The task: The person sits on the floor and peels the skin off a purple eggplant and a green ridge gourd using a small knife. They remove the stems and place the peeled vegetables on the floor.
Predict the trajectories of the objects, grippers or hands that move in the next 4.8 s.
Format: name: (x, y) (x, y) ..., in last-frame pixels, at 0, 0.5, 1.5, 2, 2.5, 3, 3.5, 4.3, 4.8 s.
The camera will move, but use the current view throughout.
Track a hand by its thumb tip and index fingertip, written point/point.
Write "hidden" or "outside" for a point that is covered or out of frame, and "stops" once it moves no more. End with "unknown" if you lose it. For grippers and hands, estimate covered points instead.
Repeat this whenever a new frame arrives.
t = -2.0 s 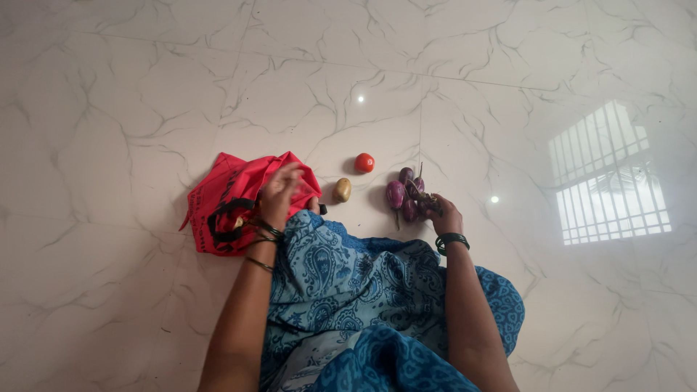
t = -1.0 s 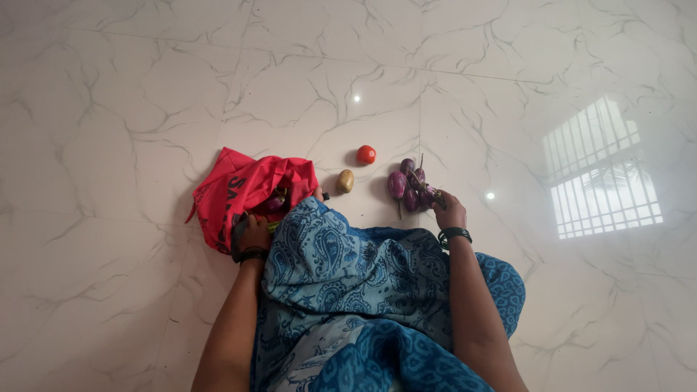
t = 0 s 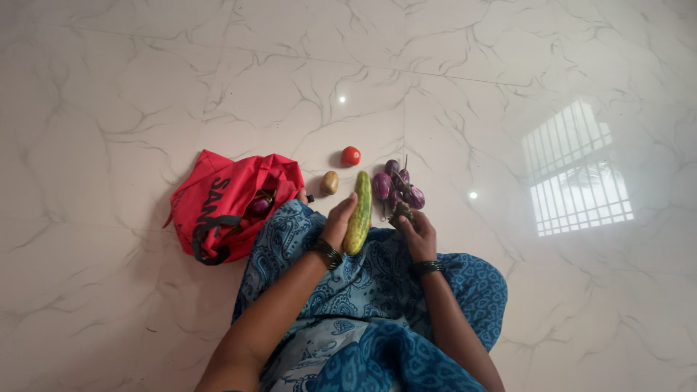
green striped gourd: (358, 213) (359, 230) (347, 217) (381, 234) (362, 222) (381, 226) (368, 223) (360, 220) (362, 219)
small grey-green scrubbing scrap: (400, 215) (361, 217) (353, 230) (385, 203) (363, 219) (382, 214) (369, 214) (360, 223) (367, 218)
left hand: (352, 195)/(366, 202) (349, 215)/(359, 216) (333, 210)/(347, 212) (374, 219)/(381, 218) (350, 209)/(362, 214) (373, 218)/(379, 216) (354, 212)/(367, 210) (350, 210)/(358, 209) (351, 214)/(359, 211)
right hand: (403, 218)/(407, 210) (368, 228)/(366, 218) (361, 246)/(356, 233) (392, 216)/(390, 205) (370, 234)/(369, 222) (387, 225)/(387, 212) (375, 230)/(373, 217) (368, 235)/(365, 222) (375, 232)/(372, 220)

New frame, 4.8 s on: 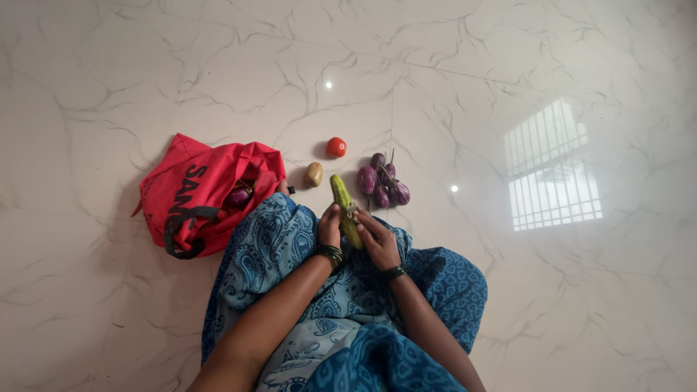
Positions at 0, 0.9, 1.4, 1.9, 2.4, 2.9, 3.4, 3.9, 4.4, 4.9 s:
green striped gourd: (346, 211) (349, 213) (366, 224) (325, 206) (394, 242) (325, 211) (371, 234) (344, 217) (346, 216) (364, 229)
small grey-green scrubbing scrap: (353, 212) (354, 210) (372, 202) (334, 224) (406, 204) (330, 213) (379, 203) (349, 213) (351, 210) (373, 200)
left hand: (336, 206)/(343, 203) (341, 209)/(346, 202) (360, 213)/(369, 213) (314, 201)/(323, 198) (389, 228)/(396, 230) (316, 204)/(324, 201) (366, 219)/(371, 221) (334, 206)/(345, 206) (335, 208)/(343, 204) (356, 214)/(366, 214)
right hand: (360, 228)/(357, 215) (361, 224)/(358, 212) (379, 215)/(378, 203) (344, 238)/(340, 225) (410, 216)/(410, 206) (338, 227)/(337, 213) (384, 215)/(383, 202) (352, 232)/(353, 215) (358, 228)/(354, 212) (376, 215)/(376, 200)

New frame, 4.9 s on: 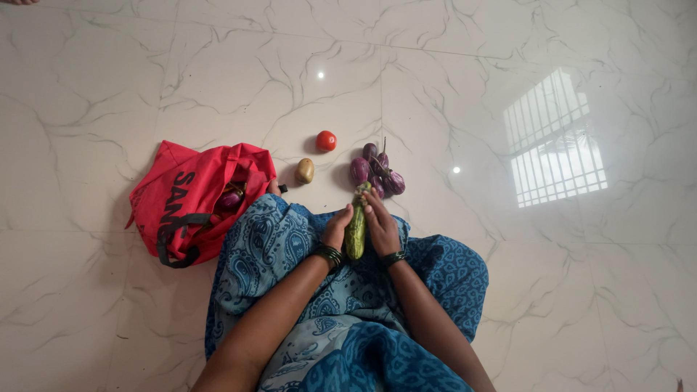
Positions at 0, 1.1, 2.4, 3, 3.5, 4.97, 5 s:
green striped gourd: (357, 221) (354, 215) (325, 207) (335, 209) (364, 226) (321, 202) (321, 203)
small grey-green scrubbing scrap: (363, 192) (354, 198) (335, 225) (343, 214) (373, 196) (331, 224) (331, 225)
left hand: (348, 207)/(358, 206) (343, 205)/(352, 203) (316, 202)/(325, 200) (321, 202)/(330, 198) (357, 211)/(368, 217) (312, 196)/(321, 193) (311, 196)/(319, 193)
right hand: (367, 207)/(366, 192) (363, 212)/(361, 197) (345, 231)/(340, 222) (353, 221)/(350, 213) (380, 202)/(379, 194) (340, 232)/(336, 221) (339, 233)/(334, 222)

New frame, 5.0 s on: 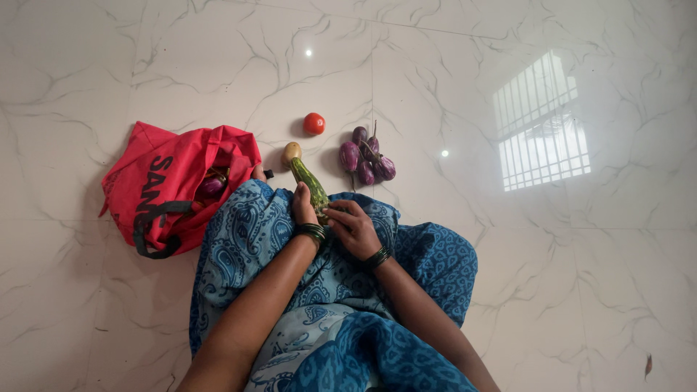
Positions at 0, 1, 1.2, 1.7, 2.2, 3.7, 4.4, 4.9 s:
green striped gourd: (313, 191) (331, 192) (355, 209) (318, 190) (347, 201) (359, 212) (361, 210) (309, 191)
small grey-green scrubbing scrap: (322, 213) (335, 203) (368, 179) (327, 205) (348, 184) (371, 175) (371, 178) (325, 209)
left hand: (302, 184)/(310, 180) (321, 185)/(329, 181) (347, 197)/(353, 196) (307, 185)/(312, 180) (335, 192)/(341, 190) (357, 202)/(362, 199) (358, 204)/(364, 198) (300, 186)/(306, 182)
right hand: (331, 222)/(326, 211) (343, 212)/(340, 200) (371, 191)/(371, 181) (337, 214)/(333, 204) (356, 195)/(354, 184) (375, 186)/(375, 176) (376, 185)/(376, 177) (333, 218)/(328, 204)

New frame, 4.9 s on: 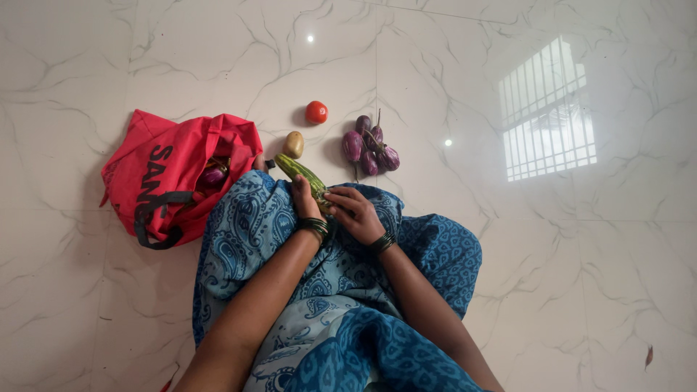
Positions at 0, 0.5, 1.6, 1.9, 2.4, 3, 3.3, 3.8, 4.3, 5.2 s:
green striped gourd: (308, 182) (352, 200) (315, 182) (351, 195) (315, 178) (360, 204) (313, 178) (362, 201) (321, 179) (321, 179)
small grey-green scrubbing scrap: (325, 200) (359, 170) (327, 199) (356, 174) (327, 196) (371, 167) (327, 201) (372, 168) (333, 196) (329, 197)
left hand: (299, 176)/(305, 173) (345, 185)/(355, 187) (303, 174)/(312, 169) (341, 183)/(349, 182) (307, 175)/(309, 168) (356, 190)/(360, 182) (307, 177)/(311, 170) (352, 191)/(359, 190) (309, 177)/(318, 174) (311, 176)/(319, 172)
right hand: (332, 210)/(327, 195) (366, 180)/(364, 168) (339, 207)/(331, 195) (365, 184)/(363, 172) (340, 204)/(332, 193) (376, 179)/(376, 169) (340, 210)/(333, 200) (377, 179)/(377, 168) (343, 202)/(338, 192) (341, 204)/(335, 195)

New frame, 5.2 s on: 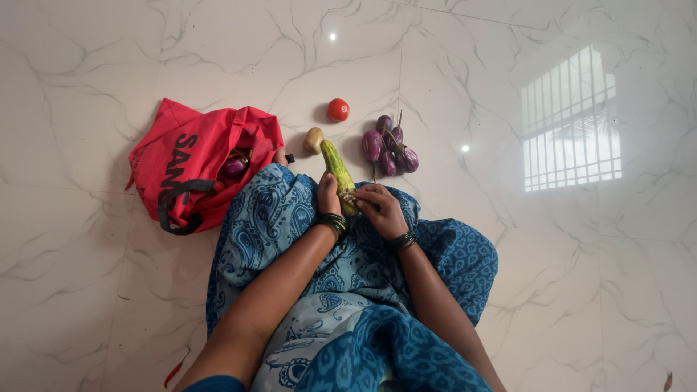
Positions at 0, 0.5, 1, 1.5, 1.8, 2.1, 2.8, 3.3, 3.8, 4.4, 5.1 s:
green striped gourd: (340, 177) (371, 197) (356, 187) (356, 188) (338, 182) (377, 202) (359, 186) (359, 183) (369, 191) (338, 178) (360, 180)
small grey-green scrubbing scrap: (348, 196) (378, 173) (364, 185) (362, 181) (350, 192) (389, 168) (363, 181) (361, 174) (376, 170) (346, 196) (365, 178)
left hand: (331, 175)/(339, 171) (366, 188)/(372, 185) (354, 179)/(355, 171) (352, 180)/(356, 174) (336, 175)/(340, 172) (373, 192)/(381, 193) (354, 179)/(362, 177) (355, 179)/(351, 169) (364, 183)/(371, 178) (328, 169)/(338, 168) (353, 176)/(357, 173)
right hand: (359, 203)/(355, 194) (384, 182)/(384, 172) (370, 192)/(369, 184) (369, 190)/(367, 179) (360, 199)/(358, 188) (393, 179)/(398, 166) (372, 189)/(370, 180) (373, 187)/(370, 176) (383, 182)/(383, 171) (358, 204)/(353, 194) (374, 188)/(370, 178)

